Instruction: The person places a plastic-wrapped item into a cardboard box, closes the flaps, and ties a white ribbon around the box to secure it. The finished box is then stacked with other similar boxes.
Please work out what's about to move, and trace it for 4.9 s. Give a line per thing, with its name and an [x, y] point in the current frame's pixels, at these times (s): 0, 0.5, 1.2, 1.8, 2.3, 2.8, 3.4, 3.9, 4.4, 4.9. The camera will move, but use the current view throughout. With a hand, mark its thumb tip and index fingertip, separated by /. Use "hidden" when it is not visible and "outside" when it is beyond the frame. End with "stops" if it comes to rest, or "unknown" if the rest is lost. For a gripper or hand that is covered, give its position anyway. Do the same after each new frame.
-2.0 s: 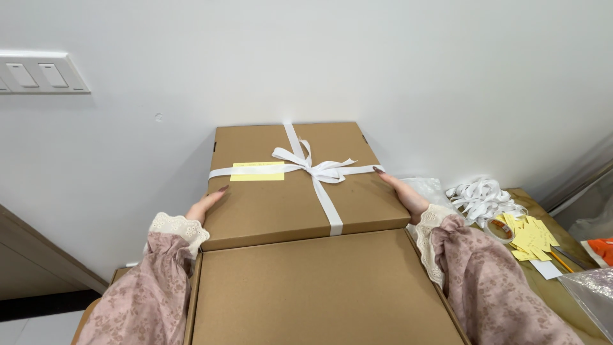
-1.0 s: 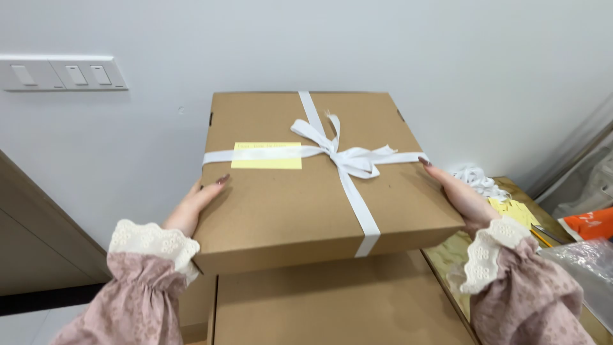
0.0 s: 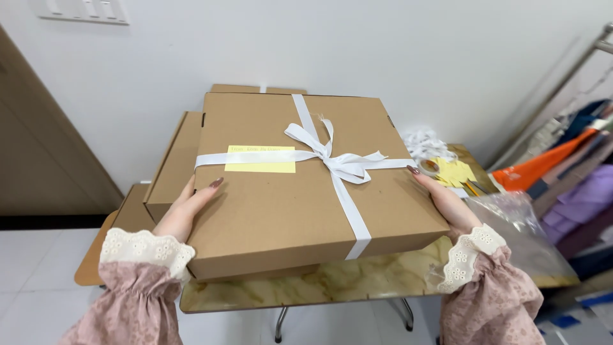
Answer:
brown cardboard box: [308, 180] [392, 237] [475, 288] [426, 258] [415, 227] stops
white ribbon: [326, 160] [429, 229] [518, 280] [451, 244] [439, 211] [432, 211] stops
yellow paper note: [261, 159] [362, 222] [468, 268] [416, 239] [409, 207] [410, 204] [411, 205] [411, 205] [412, 204] [421, 177]
left hand: [252, 187]/[222, 175] [352, 264]/[301, 222] [462, 284]/[433, 262] [406, 249]/[392, 240] [400, 214]/[380, 212] [409, 211]/[384, 200] [415, 210]/[397, 194] [415, 208]/[398, 193] [415, 209]/[397, 193] [418, 203]/[400, 188]
right hand: [410, 172]/[403, 180] [533, 274]/[514, 272] [607, 316]/[586, 303] [511, 254]/[503, 249] [486, 207]/[480, 205] [463, 190]/[466, 180] [419, 201]/[423, 199] [416, 203]/[420, 202] [412, 201]/[414, 203] [426, 179]/[427, 180]

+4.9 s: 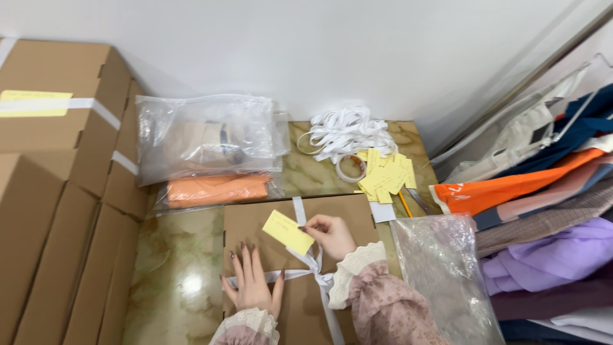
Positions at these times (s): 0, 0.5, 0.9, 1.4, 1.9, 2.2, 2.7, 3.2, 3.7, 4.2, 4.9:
white ribbon: [317, 273] [317, 273] [317, 273] [319, 264] [320, 268] stops
yellow paper note: [288, 233] [390, 178] stops
left hand: [283, 274]/[254, 249] [310, 254]/[294, 226] [310, 251]/[293, 223] [318, 255]/[293, 224] [319, 257]/[291, 225] [316, 258]/[290, 225] [316, 257]/[290, 225] [315, 258]/[290, 227] [311, 258]/[293, 231] [317, 270]/[316, 266] [319, 270]/[318, 272]
right hand: [304, 229]/[305, 231] [400, 186]/[399, 185] [390, 182]/[401, 177] [322, 242]/[327, 247] [340, 203]/[344, 212] [364, 149]/[366, 160] [332, 232]/[347, 232] [344, 235]/[345, 237] [358, 224]/[355, 218] [332, 272]/[333, 270] [331, 270]/[335, 273]

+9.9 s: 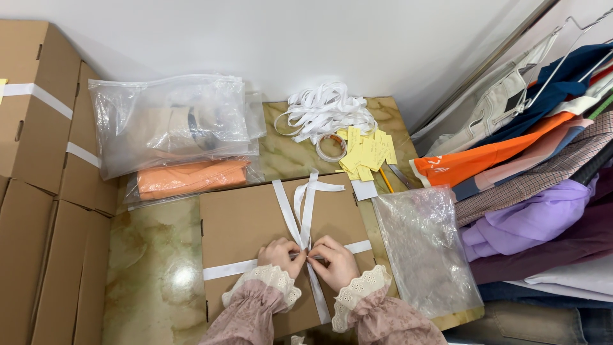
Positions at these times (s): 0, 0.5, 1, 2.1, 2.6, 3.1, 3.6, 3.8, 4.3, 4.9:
left hand: [303, 252]/[300, 256] [298, 251]/[299, 255] [296, 254]/[297, 257] [300, 258]/[298, 259] [295, 255]/[292, 267] [298, 255]/[298, 263] stops
right hand: [309, 256]/[311, 258] [311, 255]/[308, 252] [307, 258]/[306, 258] [311, 260]/[311, 263] [310, 261]/[310, 263] [312, 258]/[312, 261] [310, 254]/[311, 256] [311, 256]/[313, 259] [314, 261]/[316, 260] [316, 269]/[317, 259]

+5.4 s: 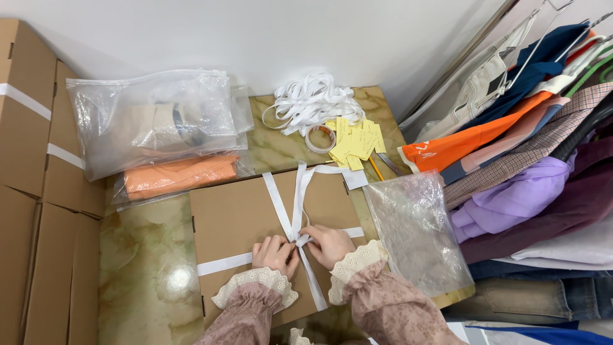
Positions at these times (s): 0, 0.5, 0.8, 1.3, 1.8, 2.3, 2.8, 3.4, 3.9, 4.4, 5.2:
left hand: [294, 247]/[292, 251] [293, 248]/[291, 252] [293, 248]/[291, 252] [292, 248]/[291, 252] [292, 248]/[289, 252] [292, 248]/[292, 250] [294, 249]/[293, 249] [293, 250]/[294, 244] [292, 251]/[292, 238] [298, 251]/[300, 244] [297, 251]/[294, 251]
right hand: [311, 243]/[302, 234] [313, 242]/[315, 242] [315, 240]/[318, 242] [311, 248]/[316, 245] [307, 262]/[319, 265] [310, 286]/[313, 282] [304, 309]/[306, 306] [311, 249]/[312, 242] [301, 253]/[304, 247] [307, 252]/[311, 251] [307, 253]/[311, 251]

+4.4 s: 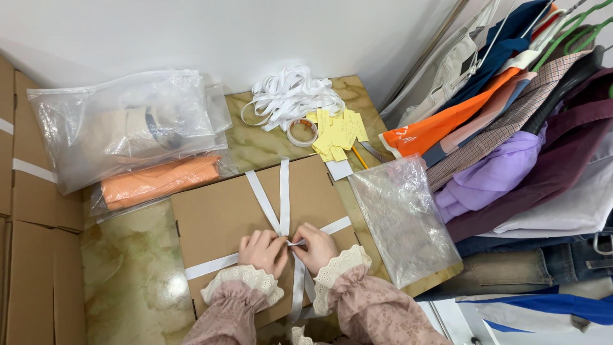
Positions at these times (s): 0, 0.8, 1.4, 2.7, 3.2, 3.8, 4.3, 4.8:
white ribbon: [288, 242] [289, 243] [289, 241] [289, 243] [287, 242] [277, 235] stops
left hand: [284, 245]/[285, 238] [285, 246]/[281, 246] [282, 244]/[279, 246] [283, 246]/[280, 245] [280, 243]/[280, 242] [265, 232]/[268, 232] [258, 237]/[260, 236] [274, 247]/[266, 237]
right hand: [294, 246]/[298, 245] [295, 247]/[298, 244] [294, 247]/[298, 245] [293, 248]/[298, 247] [291, 249]/[298, 247] [294, 244]/[299, 249] [280, 240]/[283, 234] [279, 239]/[283, 242]

